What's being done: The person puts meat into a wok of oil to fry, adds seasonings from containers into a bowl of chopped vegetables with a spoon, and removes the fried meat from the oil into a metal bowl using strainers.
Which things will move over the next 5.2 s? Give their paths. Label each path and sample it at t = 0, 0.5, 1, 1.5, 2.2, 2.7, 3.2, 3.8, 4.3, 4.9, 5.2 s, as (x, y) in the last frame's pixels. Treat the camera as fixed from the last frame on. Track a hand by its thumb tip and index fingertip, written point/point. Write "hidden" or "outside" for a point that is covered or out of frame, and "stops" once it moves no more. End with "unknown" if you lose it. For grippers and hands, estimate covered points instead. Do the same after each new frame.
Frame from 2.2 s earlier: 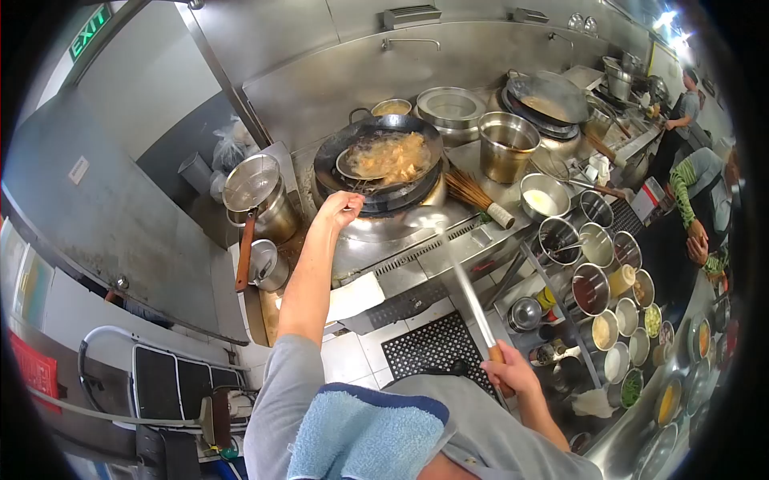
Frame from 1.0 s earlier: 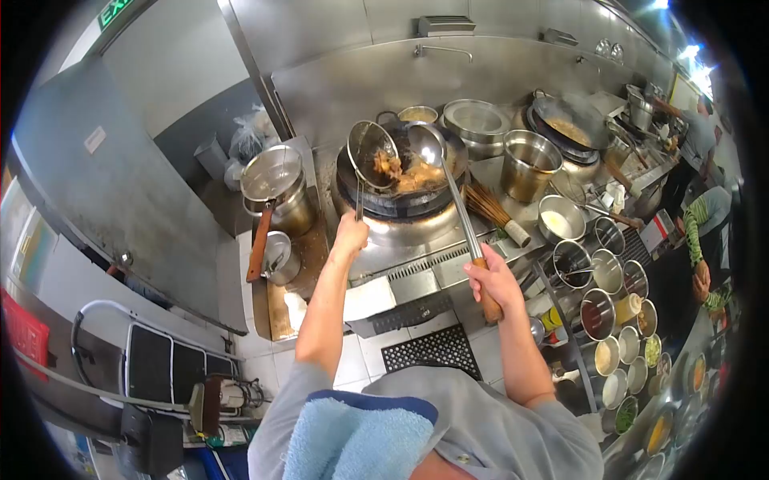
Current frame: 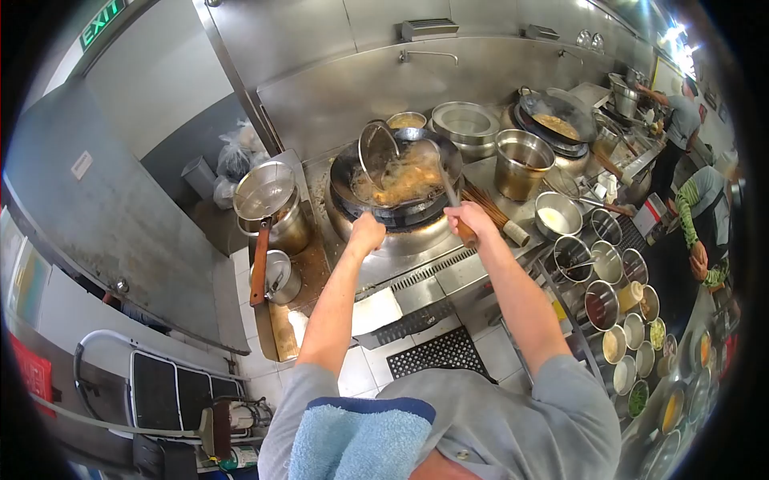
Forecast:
wire mesh skimmer with metal handle: (377, 156) (374, 174) (371, 168) (368, 178) (377, 168) (356, 145) (368, 170) (359, 182) (356, 179) (369, 181) (366, 171)
long steel ladle with wooden grip: (447, 186) (429, 179) (429, 207) (426, 206) (427, 206) (457, 187) (423, 175) (417, 195) (425, 185) (418, 189) (427, 203)
fried meat pieces: (402, 178) (402, 179) (386, 175) (391, 181) (410, 182) (400, 181) (401, 178) (393, 181) stops
left hand: (374, 225)/(372, 223) (383, 220)/(386, 219) (385, 228)/(378, 223) (383, 235)/(381, 235) (382, 238)/(381, 231) (349, 221)/(346, 215) (380, 219)/(381, 218) (371, 232)/(368, 229) (368, 240)/(367, 237) (379, 239)/(380, 241) (372, 230)/(371, 229)
right hand: (446, 209)/(450, 210) (433, 222)/(436, 216) (451, 270)/(449, 239) (444, 255)/(440, 231) (442, 254)/(439, 234) (458, 226)/(460, 215) (425, 202)/(432, 200) (433, 250)/(432, 223) (430, 232)/(437, 208) (432, 238)/(437, 208) (445, 247)/(444, 218)

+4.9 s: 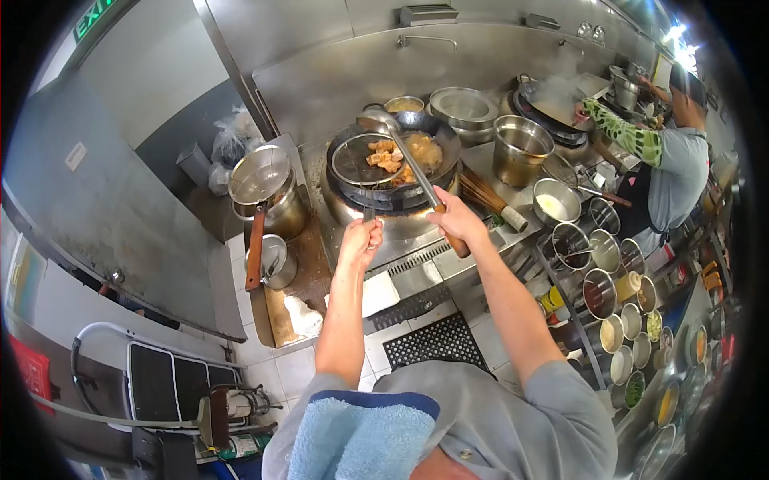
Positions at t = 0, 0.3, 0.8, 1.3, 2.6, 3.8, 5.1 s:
wire mesh skimmer with metal handle: (367, 163) (363, 153) (359, 145) (341, 129) (368, 170) (365, 157) (345, 126)
long steel ladle with wooden grip: (417, 172) (423, 186) (423, 178) (465, 189) (430, 159) (419, 171) (502, 195)
left hand: (376, 221)/(377, 223) (369, 213)/(369, 211) (350, 218)/(347, 212) (329, 211)/(324, 204) (380, 208)/(380, 205) (373, 219)/(374, 216) (339, 202)/(339, 202)
right hand: (431, 220)/(436, 191) (444, 230)/(442, 201) (440, 216)/(441, 189) (501, 229)/(491, 206) (436, 207)/(434, 195) (431, 219)/(438, 189) (509, 256)/(519, 224)

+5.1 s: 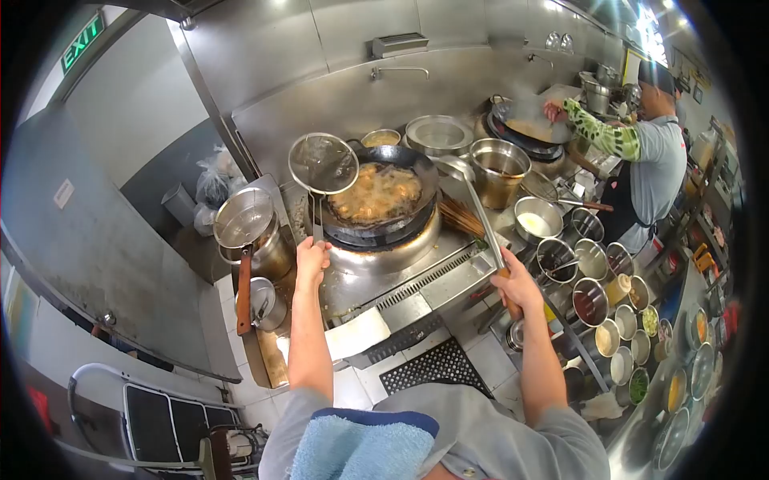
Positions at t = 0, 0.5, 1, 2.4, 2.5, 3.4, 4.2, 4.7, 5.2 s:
wire mesh skimmer with metal handle: (323, 167) (338, 168) (354, 159) (299, 179) (295, 158) (382, 201) (379, 195) (372, 202) (372, 202)
long steel ladle with wooden grip: (483, 220) (453, 301) (369, 316) (351, 330) stops
left hand: (323, 243)/(323, 243) (320, 227)/(322, 227) (336, 239)/(339, 236) (298, 205)/(291, 208) (286, 206)/(282, 203) (364, 260)/(359, 251) (361, 244)/(355, 234) (469, 351)/(468, 331) (518, 450)/(524, 441)
right hand: (494, 281)/(502, 248) (468, 364)/(476, 328) (397, 358)/(385, 353) (531, 418)/(532, 417) (529, 415)/(529, 416) (532, 444)/(530, 441) (513, 443)/(514, 439) (629, 448)/(628, 442) (612, 465)/(607, 465)

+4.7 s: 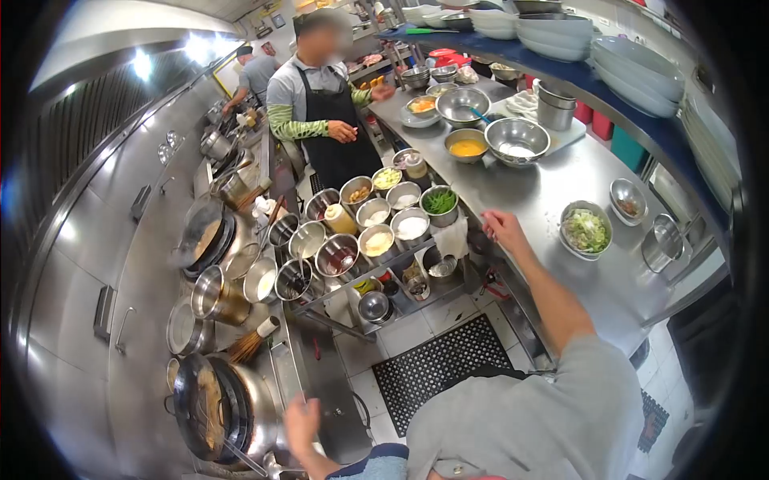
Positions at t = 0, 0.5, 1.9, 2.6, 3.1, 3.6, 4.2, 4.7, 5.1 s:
long steel ladle with wooden grip: (288, 469) (288, 469) (288, 469) (288, 469) (288, 469) (288, 469) (323, 477) outside outside
left hand: (314, 403)/(302, 397) (448, 355)/(445, 345) (440, 419)/(438, 422) (436, 426)/(434, 430) (441, 438)/(440, 443) (394, 458)/(402, 453) (365, 478)/(375, 479) (380, 465)/(382, 467) (340, 464)/(348, 466)
right hand: (488, 220)/(482, 221) (511, 231)/(511, 235) (501, 235)/(502, 235) (502, 235)/(503, 236) (503, 235)/(503, 234) (405, 332)/(402, 328) (390, 382)/(393, 380) (363, 387)/(359, 386) (371, 375)/(367, 375)

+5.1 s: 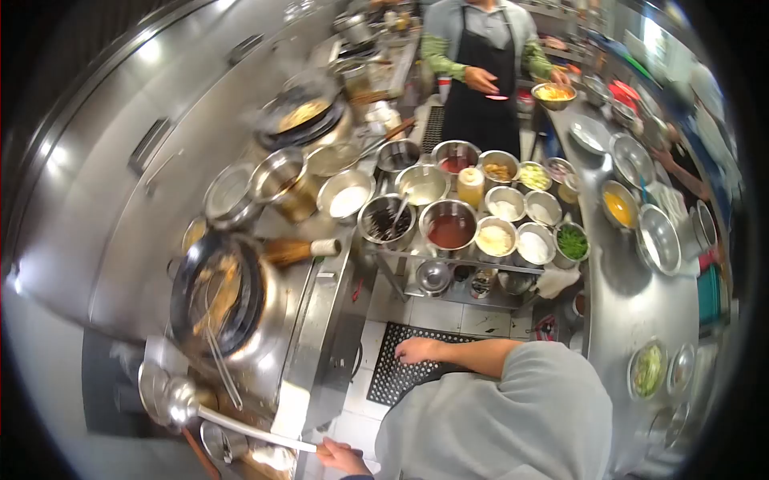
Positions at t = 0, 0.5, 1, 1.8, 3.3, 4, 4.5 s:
wire mesh skimmer with metal handle: (215, 299) (215, 299) (215, 299) (215, 299) (216, 253) (188, 250) (202, 269)
long steel ladle with wooden grip: (250, 431) (294, 428) (289, 423) stops
perforated strainer with wooden handle: (156, 396) (156, 396) (156, 396) (156, 396) (196, 326) (202, 307) (193, 324)
left hand: (324, 440)/(330, 443) (352, 445)/(356, 450) (337, 445)/(340, 448) outside (205, 372)/(205, 373) (197, 358)/(202, 359) (190, 390)/(193, 391)
right hand: (403, 361)/(397, 356) (462, 357)/(461, 352) (459, 375)/(459, 372) (246, 395)/(246, 386) (253, 264)/(250, 263) (232, 265)/(224, 259) (234, 241)/(221, 239)

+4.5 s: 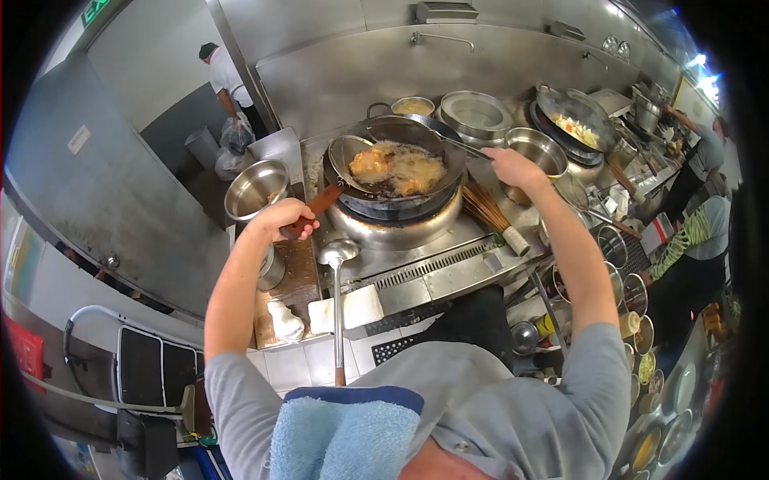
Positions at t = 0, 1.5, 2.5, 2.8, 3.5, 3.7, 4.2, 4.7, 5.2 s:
wire mesh skimmer with metal handle: (406, 139) (395, 151) (441, 159) (417, 121) (283, 162) (258, 186) hidden hidden hidden
perforated strainer with wooden handle: (356, 166) (386, 167) (358, 149) (374, 167) (372, 163) (371, 162) (371, 162) (409, 170) (395, 175)
fried meat pieces: (390, 168) (393, 165) (369, 138) (377, 156) (378, 150) (378, 151) (377, 153) (403, 165) (399, 171)
left hand: (314, 215)/(315, 219) (357, 210)/(358, 216) (368, 229)/(365, 231) (376, 238)/(377, 239) (384, 263)/(385, 260) (388, 260)/(386, 268) (380, 252)/(378, 259) (444, 287)/(442, 285) (434, 303)/(430, 291)
right hand: (495, 165)/(483, 150) (509, 168)/(490, 150) (487, 236)/(490, 229) (475, 215)/(467, 196) (323, 230)/(326, 213) (277, 238)/(277, 238) (493, 342)/(484, 329) unknown

